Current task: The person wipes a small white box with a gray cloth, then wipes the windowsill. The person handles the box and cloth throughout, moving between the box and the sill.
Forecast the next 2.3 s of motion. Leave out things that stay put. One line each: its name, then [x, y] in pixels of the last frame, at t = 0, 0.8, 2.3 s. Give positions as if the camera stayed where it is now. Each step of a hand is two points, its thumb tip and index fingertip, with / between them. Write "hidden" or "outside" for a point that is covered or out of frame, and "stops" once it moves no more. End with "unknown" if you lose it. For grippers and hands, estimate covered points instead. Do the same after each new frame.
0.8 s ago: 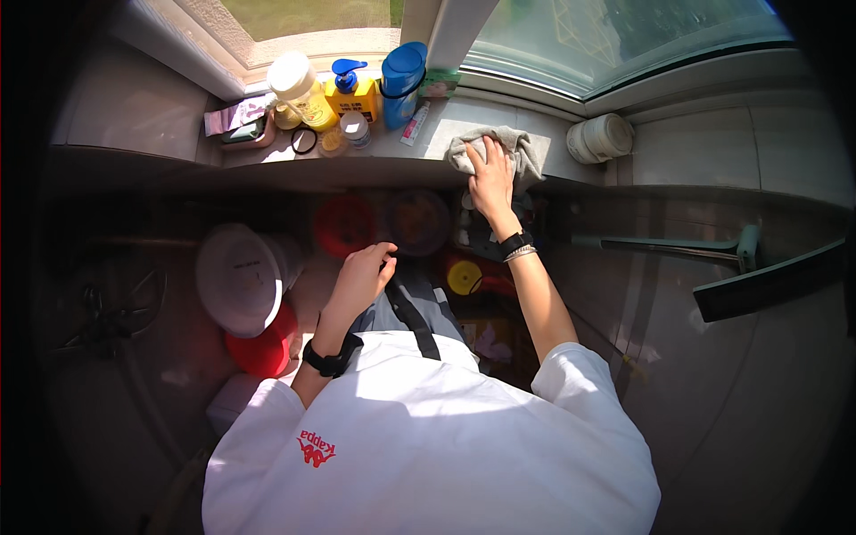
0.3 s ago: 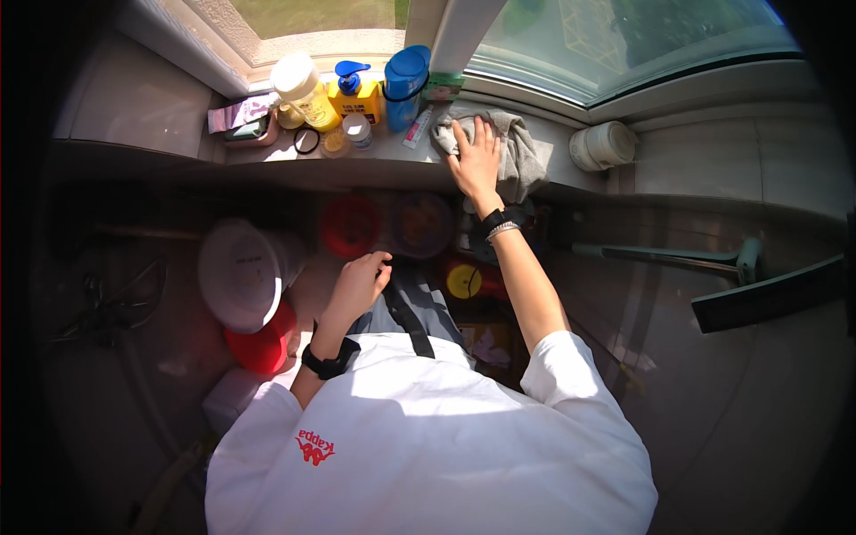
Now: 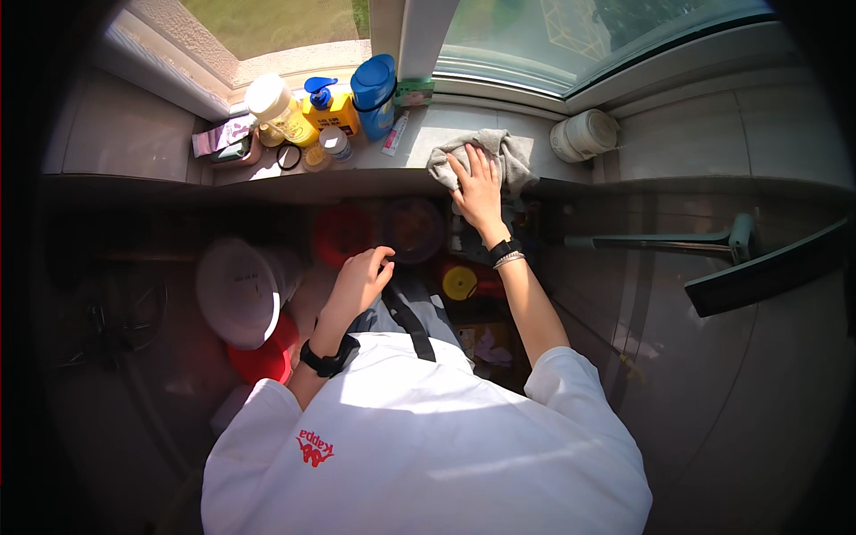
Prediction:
gray cloth: [483, 159] [524, 149] [489, 168]
right hand: [455, 187]/[450, 155] [491, 147]/[502, 123] [471, 188]/[474, 157]

